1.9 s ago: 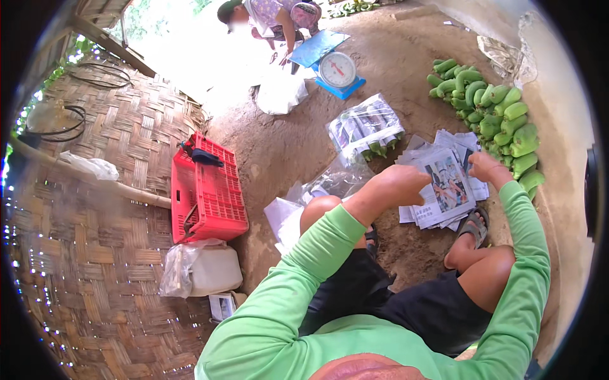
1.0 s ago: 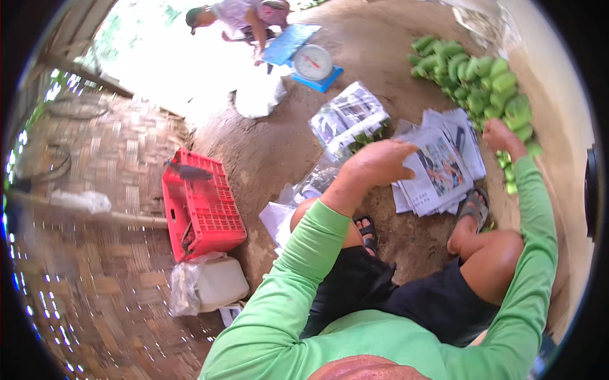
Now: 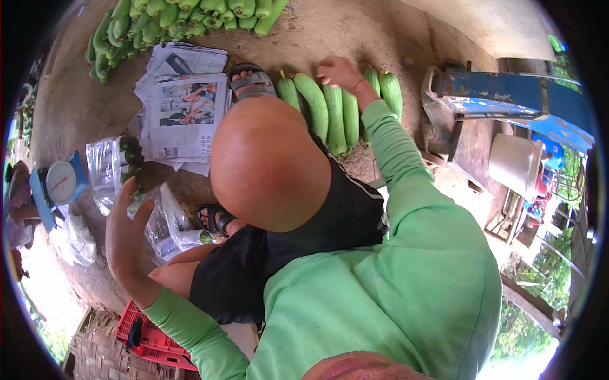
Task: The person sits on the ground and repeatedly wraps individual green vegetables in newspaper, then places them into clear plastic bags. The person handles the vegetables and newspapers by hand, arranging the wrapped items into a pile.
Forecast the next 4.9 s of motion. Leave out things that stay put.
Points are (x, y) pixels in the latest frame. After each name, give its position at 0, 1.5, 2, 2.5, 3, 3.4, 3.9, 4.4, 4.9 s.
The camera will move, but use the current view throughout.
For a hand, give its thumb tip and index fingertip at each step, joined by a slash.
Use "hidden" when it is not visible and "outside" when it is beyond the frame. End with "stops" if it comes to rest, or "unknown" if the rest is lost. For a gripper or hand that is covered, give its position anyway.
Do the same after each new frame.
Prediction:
long green gourd: (350, 116) (276, 23) (111, 164) (130, 141) (162, 134) (185, 110) (203, 104) (199, 106) (193, 105)
left hand: (146, 205)/(131, 180) (169, 133)/(147, 109) (155, 127)/(140, 117) (154, 167)/(140, 155) (176, 165)/(165, 156) (205, 131)/(191, 125) (214, 129)/(199, 116) (207, 125)/(196, 116) (192, 123)/(188, 122)
right hand: (317, 70)/(315, 70) (296, 30)/(303, 12) (155, 89)/(157, 85) (235, 86)/(237, 71) (227, 85)/(232, 78) (225, 80)/(229, 77) (229, 77)/(238, 79) (222, 73)/(225, 77) (202, 104)/(191, 102)

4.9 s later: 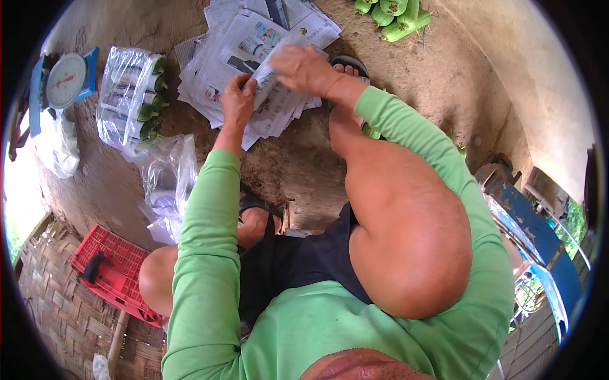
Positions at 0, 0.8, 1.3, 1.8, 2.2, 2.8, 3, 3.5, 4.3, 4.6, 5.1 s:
long green gourd: (276, 68) (261, 112) (208, 176) (194, 244) (77, 233) (45, 239) (94, 193) (231, 192) (195, 181) stops
newspaper sheet with colour photo: (264, 66) (263, 111) (212, 174) (195, 250) (77, 241) (46, 248) (91, 208) (229, 195) (195, 181) (191, 184) (191, 184)
clear plastic bag: (169, 177) (169, 177) (169, 177) (169, 177) (169, 177) (169, 177) (169, 177) (169, 177) (159, 190) (163, 187) (179, 190)
left hand: (253, 81)/(248, 76) (269, 117)/(264, 93) (239, 169)/(212, 127) (228, 242)/(220, 176) (130, 218)/(102, 153) (79, 252)/(82, 172) (98, 222)/(75, 166) (209, 183)/(181, 178) (196, 188)/(192, 184) (200, 189)/(191, 184) (196, 182)/(187, 175)
right hand: (281, 70)/(269, 60) (289, 120)/(290, 94) (262, 155)/(228, 111) (227, 189)/(178, 201) unknown

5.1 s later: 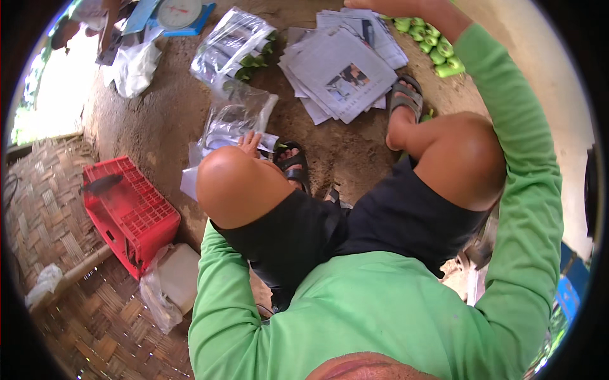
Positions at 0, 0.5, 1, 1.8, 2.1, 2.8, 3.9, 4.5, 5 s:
long green gourd: hidden (460, 187) (460, 187) (463, 175) (511, 131) (342, 27) (324, 19) (343, 59) (349, 85)
left hand: (254, 144)/(247, 136) (248, 138)/(243, 129) (231, 129)/(227, 120) (334, 68)/(341, 40) (359, 49)/(362, 26) (363, 44)/(346, 29) (297, 51)/(286, 27) (327, 82)/(319, 67) (338, 108)/(331, 88)
right hand: (351, 6)/outside (475, 151)/(476, 146) (449, 181)/(451, 197) (461, 171)/(461, 172) (514, 121)/(520, 109) (381, 20)/(372, 26) (382, 77)/(383, 74) (392, 80)/(399, 79) (392, 88)/(389, 89)

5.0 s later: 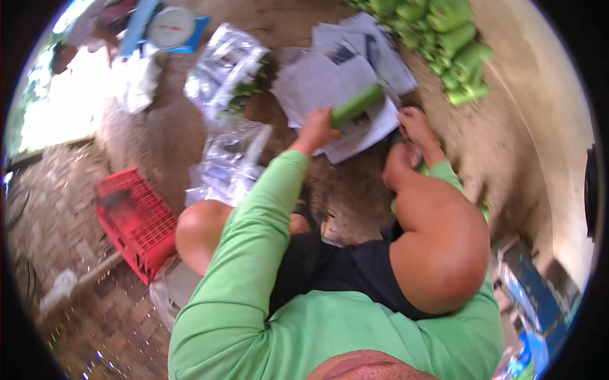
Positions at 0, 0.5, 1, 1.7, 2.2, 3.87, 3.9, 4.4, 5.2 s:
left hand: (337, 134)/(331, 111) (354, 152)/(350, 133) (351, 149)/(352, 135) (348, 138)/(344, 134) (349, 134)/(344, 128) (354, 144)/(353, 131) (354, 144)/(353, 131) (354, 145)/(354, 131) (350, 128)/(348, 117)
right hand: (398, 115)/(396, 115) (396, 113)/(395, 115) (394, 112)/(393, 113) (396, 104)/(394, 111) (384, 113)/(388, 116) (358, 138)/(356, 140) (358, 138)/(356, 140) (358, 139)/(355, 139) (375, 137)/(371, 137)

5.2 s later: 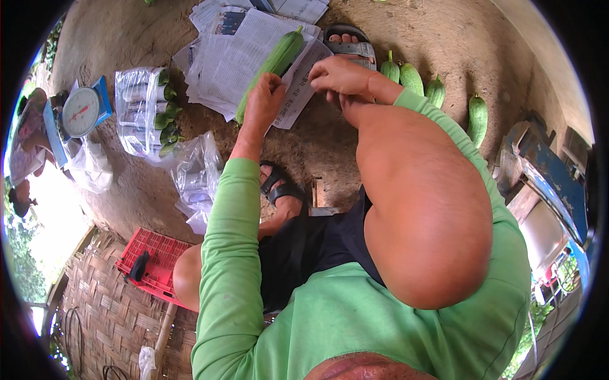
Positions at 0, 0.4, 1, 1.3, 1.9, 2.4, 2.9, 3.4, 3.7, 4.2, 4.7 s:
long green gourd: (270, 72) (270, 72) (270, 72) (270, 72) (266, 74) (265, 65) (245, 52) (91, 182) (87, 215) (88, 232) (78, 208)
black-and-white newspaper sheet: (262, 61) (259, 60) (260, 66) (261, 65) (259, 61) (255, 56) (236, 50) (61, 170) (49, 221) (62, 227) (62, 203)
left hand: (284, 86)/(277, 76) (291, 90)/(280, 66) (295, 96)/(290, 70) (297, 98)/(290, 71) (273, 97)/(264, 94) (244, 85)/(237, 72) (272, 83)/(257, 72) unknown
right hand: (313, 82)/(311, 82) (302, 64)/(298, 56) (312, 80)/(302, 73) (305, 74)/(303, 74) (292, 62)/(288, 60) (276, 69)/(261, 62) (258, 67)/(233, 52) unknown

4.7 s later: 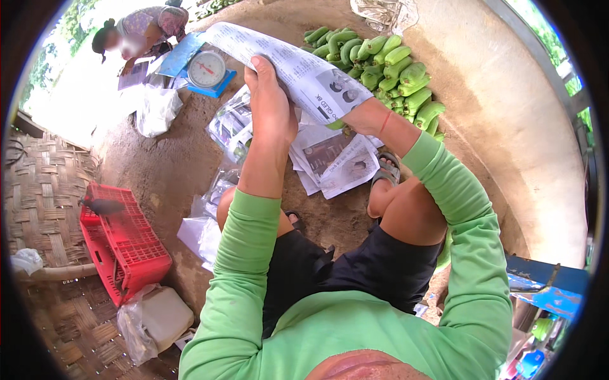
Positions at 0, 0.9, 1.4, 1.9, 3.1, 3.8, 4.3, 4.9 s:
long green gourd: (295, 84) (301, 79) (307, 77) (303, 96) (323, 91) (330, 86) (342, 74) (346, 60)
black-and-white newspaper sheet: (295, 72) (300, 62) (308, 65) (324, 77) (317, 74) (328, 81) (341, 74) (341, 47)
left hand: (252, 57)/(266, 51) (271, 70)/(265, 63) (280, 64)/(290, 60) (275, 60)/(300, 53) (302, 77)/(323, 64) (304, 63)/(324, 64) (311, 61)/(330, 66) (339, 56)/(331, 63)
right hand: (313, 105)/(306, 94) (321, 83)/(311, 70) (324, 97)/(315, 85) (372, 61)/(353, 56) (351, 59)/(346, 72) (343, 73)/(333, 79) (355, 78)/(340, 84) (373, 56)/(360, 61)

